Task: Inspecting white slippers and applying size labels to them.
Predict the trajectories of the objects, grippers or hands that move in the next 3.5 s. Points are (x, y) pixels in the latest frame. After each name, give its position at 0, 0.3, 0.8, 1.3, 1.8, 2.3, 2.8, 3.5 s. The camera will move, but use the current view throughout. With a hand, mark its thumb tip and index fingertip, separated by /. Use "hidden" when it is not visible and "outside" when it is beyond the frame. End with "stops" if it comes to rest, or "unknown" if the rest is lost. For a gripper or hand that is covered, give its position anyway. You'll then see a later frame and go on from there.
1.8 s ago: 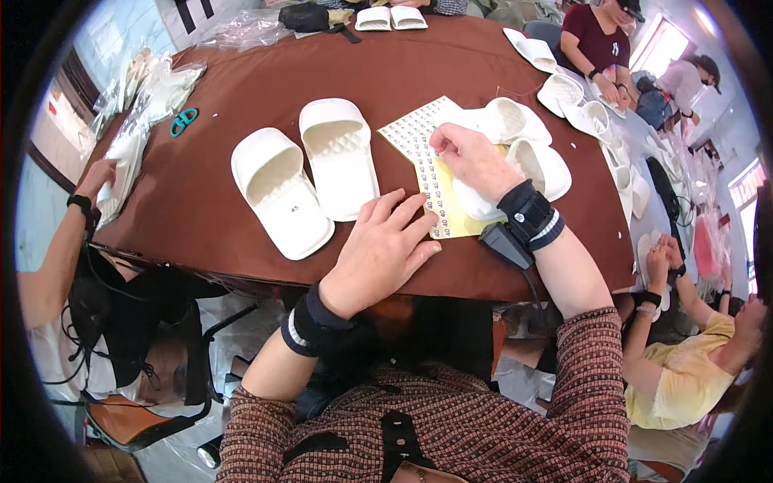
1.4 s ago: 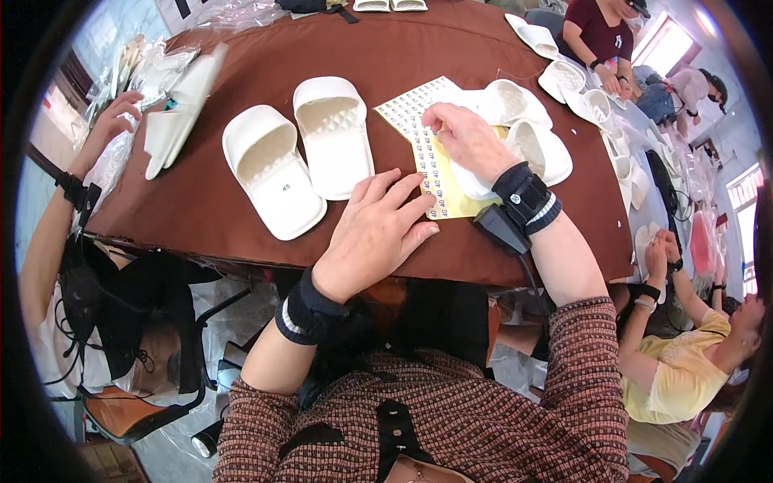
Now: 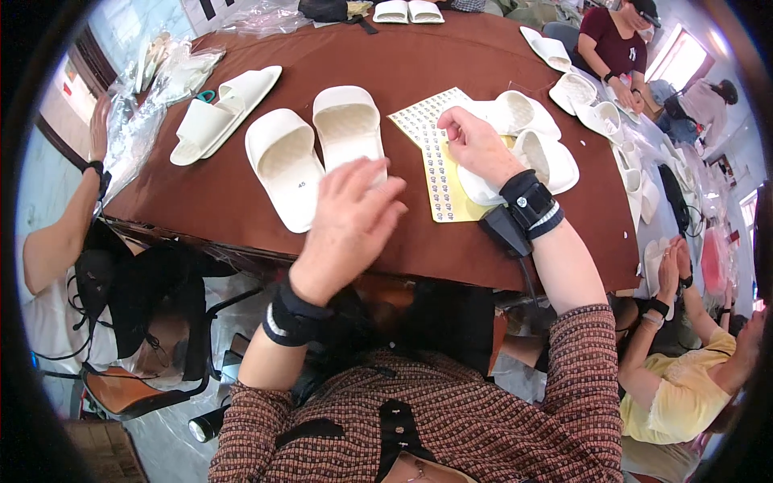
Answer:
white slipper labelled 45: (286, 167) (286, 167) (286, 167) (286, 167) (306, 189) stops
white slide slipper: (349, 135) (349, 135) (361, 157) (377, 194) stops
small size 40 sticker: hidden (445, 131) (454, 128) (406, 189) (393, 217) stops
left hand: (392, 209)/(396, 181) (349, 199)/(351, 168) (350, 223)/(353, 204) (342, 247)/(336, 214) (325, 264)/(328, 240) (373, 249)/(381, 225) stops
right hand: (452, 142)/(445, 130) (454, 136)/(450, 119) (463, 127)/(454, 106) (430, 173)/(410, 159) (428, 207)/(412, 194) (427, 204)/(413, 192) (427, 202)/(415, 190) (436, 223)/(412, 199)

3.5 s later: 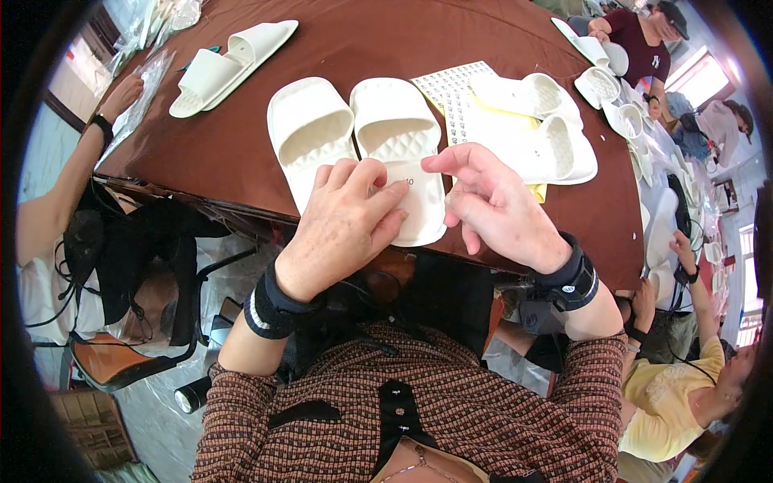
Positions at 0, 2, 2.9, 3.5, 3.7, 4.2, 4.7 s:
white slipper labelled 45: (312, 141) (299, 139) (310, 122) (321, 137) (348, 128) (353, 136) (379, 135)
white slide slipper: (397, 157) (464, 105) (432, 159) (439, 193) (439, 187) (422, 204) (440, 213)
small size 40 sticker: (409, 181) (446, 138) (377, 164) hidden hidden hidden hidden
left hand: (390, 215)/(402, 189) (325, 219)/(337, 216) (377, 230)/(371, 220) (417, 244)/(415, 233) (425, 244)/(421, 235) (419, 252)/(422, 250) (431, 263)/(437, 256)
right hand: (459, 197)/(435, 168) (487, 101)/(509, 40) (489, 159)/(471, 144) (488, 225)/(454, 191) (501, 239)/(467, 215) (494, 240)/(466, 213) (492, 247)/(470, 253)

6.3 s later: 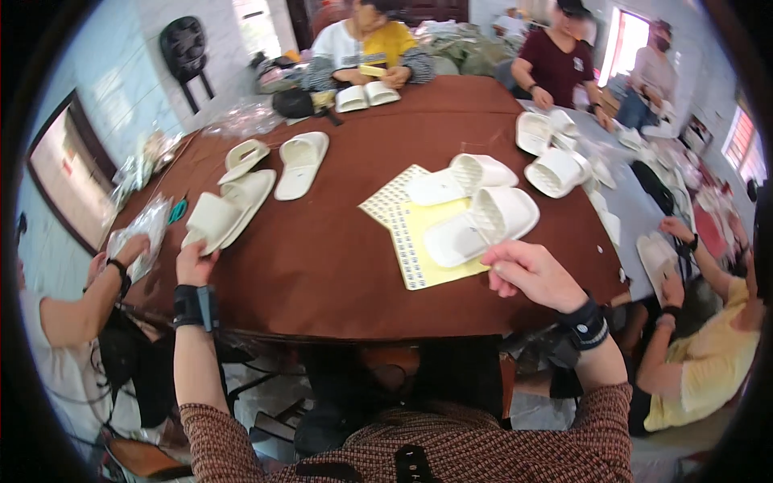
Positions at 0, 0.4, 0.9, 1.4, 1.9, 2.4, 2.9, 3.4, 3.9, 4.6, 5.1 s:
white slipper labelled 38: (215, 221) (222, 255) (313, 297) (281, 284) (305, 251) stops
white slipper labelled 45: (245, 197) (274, 209) (411, 274) (455, 230) (463, 246) (444, 250) (408, 240) (377, 242) (371, 248) stops
left hand: (198, 248)/(197, 239) (199, 287)/(200, 270) (264, 315)/(263, 285) (199, 277)/(206, 261) (255, 192)/(256, 180) (353, 320)/(354, 291) (369, 340)/(374, 289) (389, 324)/(369, 277) (386, 317)/(368, 278) (384, 318)/(374, 288) (384, 317)/(375, 289)
right hand: (497, 265)/(483, 264) (480, 263)/(465, 256) (459, 230)/(440, 224) (534, 181)/(518, 178) (519, 167)/(504, 166) (468, 158)/(456, 158) (396, 149)/(393, 149) (380, 200)/(379, 178) (405, 255)/(394, 241) (402, 265)/(389, 254) (404, 264)/(387, 250)

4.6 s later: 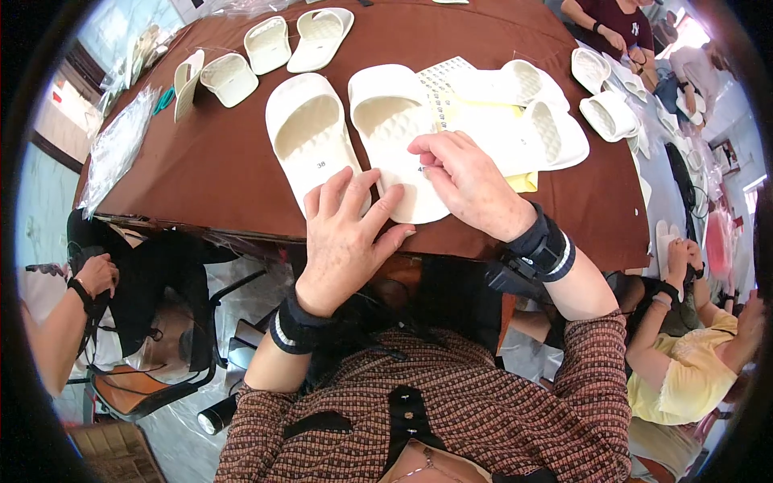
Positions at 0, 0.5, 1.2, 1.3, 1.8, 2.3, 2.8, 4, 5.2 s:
right hand: (434, 166)/(420, 150) (435, 165)/(418, 145) (429, 155)/(408, 135) (430, 155)/(411, 135) (426, 150)/(409, 134) (425, 150)/(407, 134) (433, 155)/(418, 139) (401, 154)/(386, 147) (394, 147)/(384, 138)

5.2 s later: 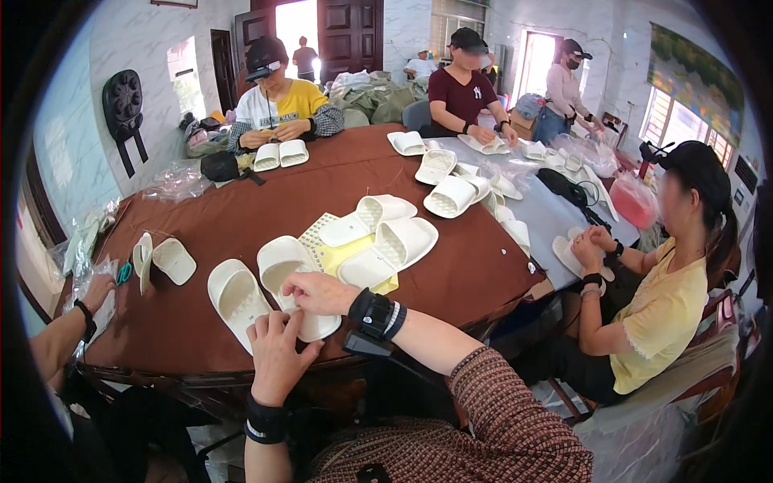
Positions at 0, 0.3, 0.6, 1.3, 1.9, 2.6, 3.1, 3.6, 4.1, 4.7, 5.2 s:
white slipper labelled 38: (240, 302) (240, 302) (240, 302) (240, 302) (240, 302) (240, 302) (240, 302) (245, 307) (244, 310) (270, 314) (263, 305)
white slipper labelled 45: (294, 280) (294, 280) (294, 280) (294, 280) (294, 280) (294, 280) (294, 280) (316, 272) (310, 297) (333, 287) (327, 285)
left hand: (315, 345)/(300, 314) (313, 344)/(300, 313) (315, 345)/(301, 313) (319, 347)/(305, 314) (332, 334)/(306, 311) (332, 338)/(309, 321) (279, 338)/(261, 325) (271, 345)/(272, 350) (271, 340)/(288, 348) (310, 351)/(328, 360) (305, 349)/(317, 349)
right hand: (296, 295)/(288, 290) (295, 294)/(287, 291) (295, 297)/(286, 293) (297, 299)/(290, 298) (302, 294)/(296, 292) (309, 291)/(303, 290) (301, 257)/(290, 249) (298, 256)/(282, 235) (288, 275)/(272, 247) (318, 257)/(308, 227) (335, 244)/(325, 216)

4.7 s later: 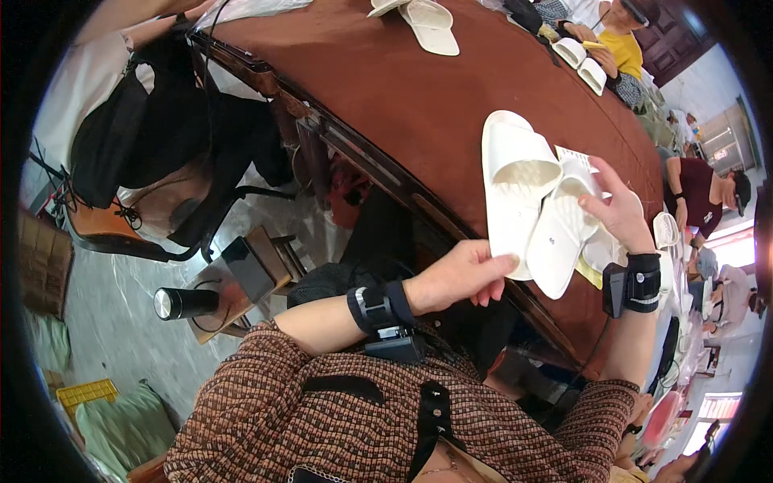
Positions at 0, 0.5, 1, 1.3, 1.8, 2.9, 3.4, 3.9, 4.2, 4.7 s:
white slipper labelled 38: (517, 187) (521, 174) (546, 150) (518, 145) (510, 136) (691, 218) (675, 234) stops
white slipper labelled 45: (565, 226) (561, 217) (580, 220) (576, 219) (573, 236) (694, 258) (683, 254) stops
left hand: (514, 257)/(510, 277) (512, 251)/(513, 259) (537, 259)/(539, 251) (530, 255)/(530, 244) (519, 265)/(513, 263) (503, 187)/(503, 189) (485, 174)/(485, 172) (489, 171)/(491, 166) (482, 133)/(485, 126) (379, 20)/(371, 9)
right hand: (585, 195)/(594, 161) (603, 204)/(611, 172) (633, 237)/(622, 234) (617, 256)/(610, 254) (597, 278)/(579, 261) (691, 261)/(688, 253) (657, 244)/(656, 233) (656, 223)/(651, 212) (638, 222)/(633, 213) (620, 237)/(616, 231)

